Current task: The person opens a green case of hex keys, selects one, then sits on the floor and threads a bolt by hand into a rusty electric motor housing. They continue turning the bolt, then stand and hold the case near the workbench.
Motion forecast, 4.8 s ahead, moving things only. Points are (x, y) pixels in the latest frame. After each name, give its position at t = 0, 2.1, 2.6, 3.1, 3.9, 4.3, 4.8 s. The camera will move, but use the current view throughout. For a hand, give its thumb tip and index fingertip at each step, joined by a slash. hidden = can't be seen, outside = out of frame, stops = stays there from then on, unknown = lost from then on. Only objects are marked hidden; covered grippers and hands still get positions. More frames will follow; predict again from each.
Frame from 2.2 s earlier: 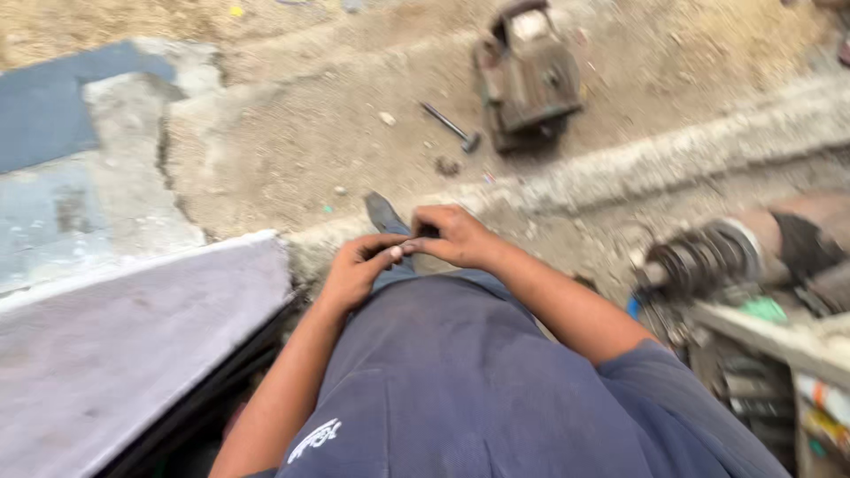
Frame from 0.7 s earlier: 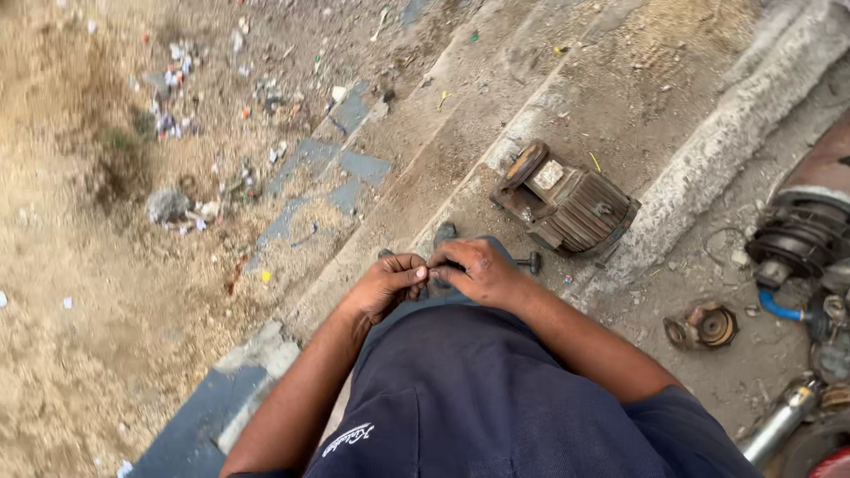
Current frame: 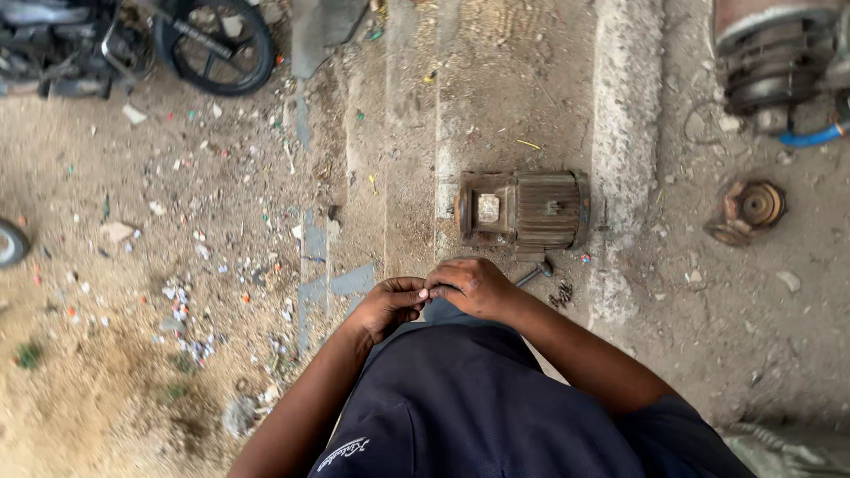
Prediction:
small silver metal shaft key: (426, 291) (485, 230) (447, 231) (428, 207) (445, 211) (452, 210) (454, 210)
right hand: (435, 295)/(431, 287) (488, 224)/(495, 224) (451, 229)/(457, 228) (434, 206)/(439, 207) (445, 210)/(444, 215) (449, 210)/(449, 213) (452, 209)/(451, 212)

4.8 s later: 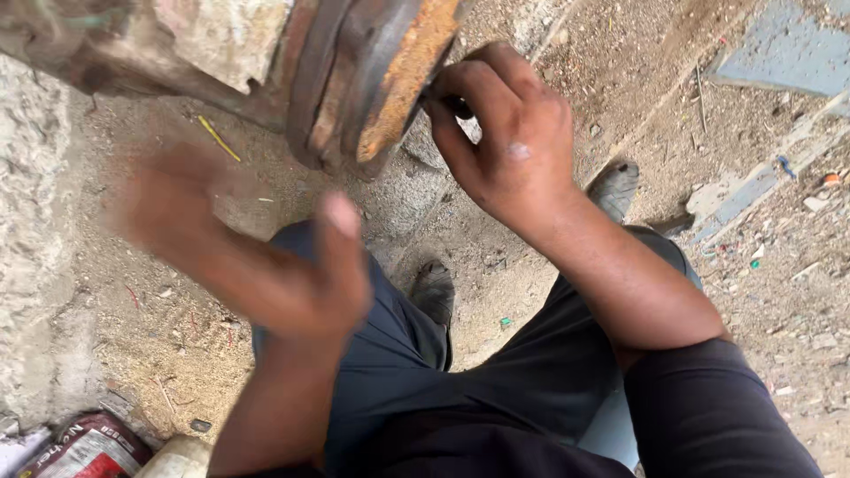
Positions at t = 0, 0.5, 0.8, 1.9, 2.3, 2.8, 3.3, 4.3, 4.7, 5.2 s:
small silver metal shaft key: (433, 93) (426, 89) (428, 92) (450, 90) (449, 93) (467, 99) (459, 100) (441, 101) stops
left hand: (338, 196)/(295, 178) (412, 95)/(465, 76) (406, 93)/(470, 85) (431, 110)/(476, 97) (432, 116)/(482, 104) (450, 118)/(490, 140) (450, 125)/(491, 140) (428, 123)/(469, 131) (422, 123)/(470, 129) (424, 123)/(465, 134)
right hand: (439, 105)/(449, 92) (433, 102)/(448, 84) (448, 113)/(453, 91) (455, 131)/(450, 104) (474, 128)/(464, 107) (489, 120)/(483, 110) (486, 119)/(494, 111) (466, 121)/(460, 104) (473, 117)/(466, 106) (467, 121)/(458, 104)

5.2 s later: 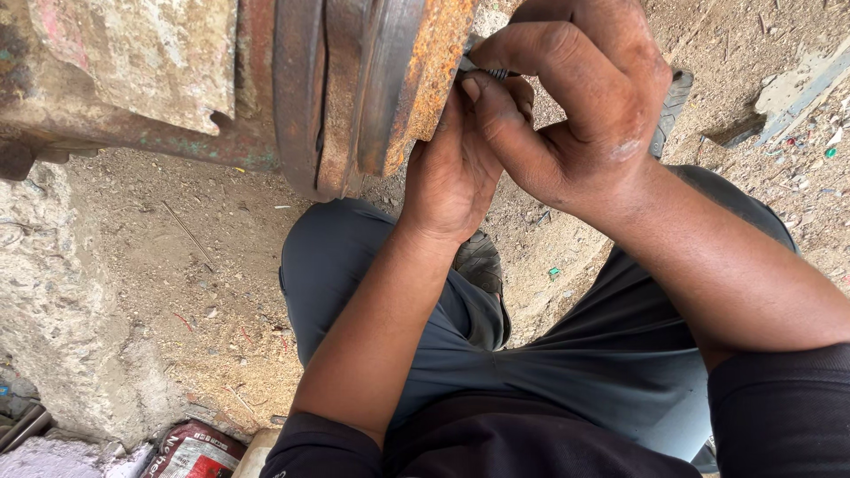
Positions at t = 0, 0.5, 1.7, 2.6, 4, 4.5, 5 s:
left hand: (444, 91)/(497, 93) (446, 94)/(498, 98) (456, 69)/(511, 50) (476, 76)/(497, 69) (456, 129)/(504, 66) (445, 132)/(527, 60) (443, 134)/(511, 87)
right hand: (507, 82)/(496, 64) (504, 82)/(498, 56) (508, 74)/(496, 53) (518, 35)/(507, 19) (510, 63)/(500, 49) (490, 62)/(489, 51) (481, 57)/(488, 35)

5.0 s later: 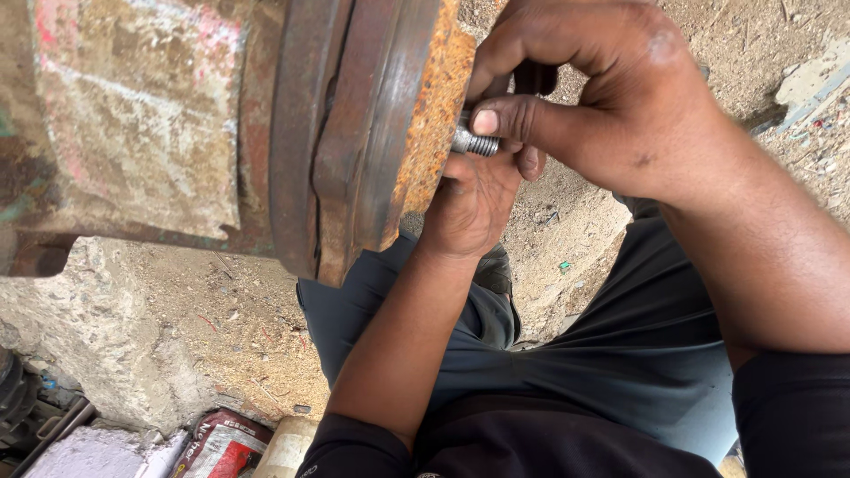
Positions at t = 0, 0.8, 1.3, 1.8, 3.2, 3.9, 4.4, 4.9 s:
small silver metal shaft key: hidden hidden (479, 114) (497, 118) (492, 113) (507, 109) (516, 112) (540, 85)
left hand: (442, 176)/(510, 120) (447, 160)/(523, 130) (443, 161)/(522, 123) (444, 162)/(491, 107) (449, 145)/(514, 105) (452, 156)/(502, 112) (453, 140)/(508, 92) (447, 154)/(518, 144)
right hand: (474, 117)/(480, 100) (499, 107)/(500, 107) (517, 104)/(523, 108) (538, 111)/(543, 119) (530, 107)/(536, 107) (545, 109)/(546, 113) (553, 128)/(553, 130) (575, 118)/(572, 120)

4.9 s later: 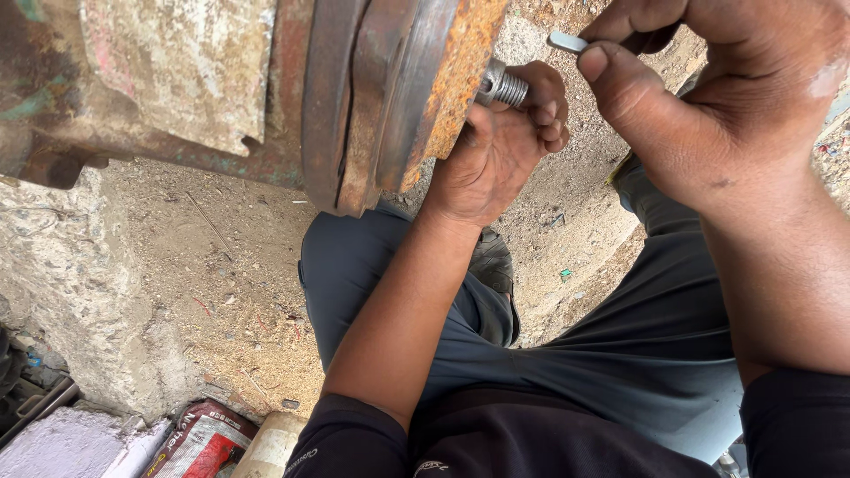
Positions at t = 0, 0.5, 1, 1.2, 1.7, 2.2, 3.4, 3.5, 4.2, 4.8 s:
small silver metal shaft key: (568, 42) (538, 48) (520, 58) (510, 69) (503, 80) (497, 90) (487, 89) stops
left hand: (466, 119)/(535, 119) (472, 127)/(532, 81) (477, 125)/(533, 103) (481, 120)/(527, 92) (490, 117)/(515, 87) (492, 118)/(520, 94) (483, 117)/(523, 109) (481, 116)/(529, 113) (482, 118)/(516, 101) (476, 114)/(521, 121)
right hand: (600, 78)/(598, 79) (583, 70)/(580, 68) (561, 76)/(557, 71) (554, 81)/(548, 76) (541, 113)/(524, 85) (538, 107)/(533, 82) (507, 104)/(510, 85) (505, 108)/(515, 77) (509, 107)/(506, 79) (518, 115)/(510, 80)

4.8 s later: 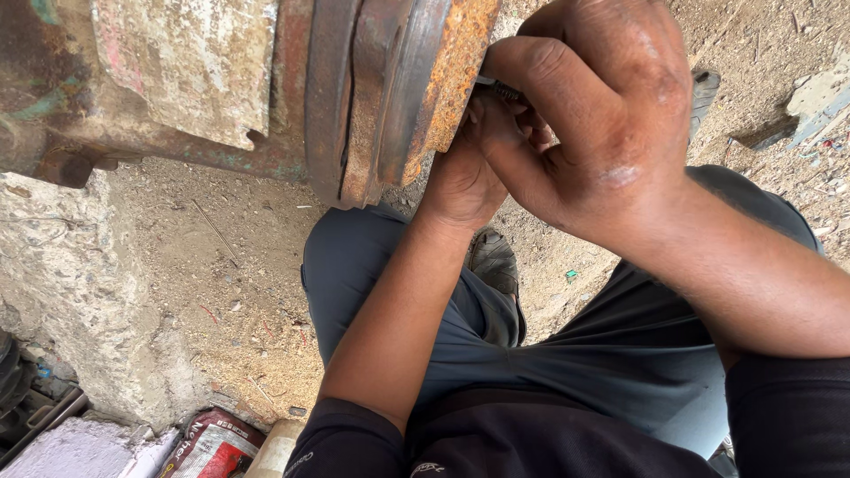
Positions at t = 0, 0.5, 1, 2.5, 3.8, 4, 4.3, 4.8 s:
left hand: (476, 112)/(522, 117) (482, 109)/(516, 84) (481, 109)/(531, 107) (500, 121)/(522, 130) (493, 107)/(517, 110) (490, 109)/(514, 107) stops
right hand: (517, 109)/(509, 73) (531, 98)/(507, 87) (537, 95)/(518, 84) (536, 85)/(525, 82) (534, 60)/(531, 59) (540, 62)/(527, 60) (545, 66)/(529, 61) (554, 61)/(540, 68)

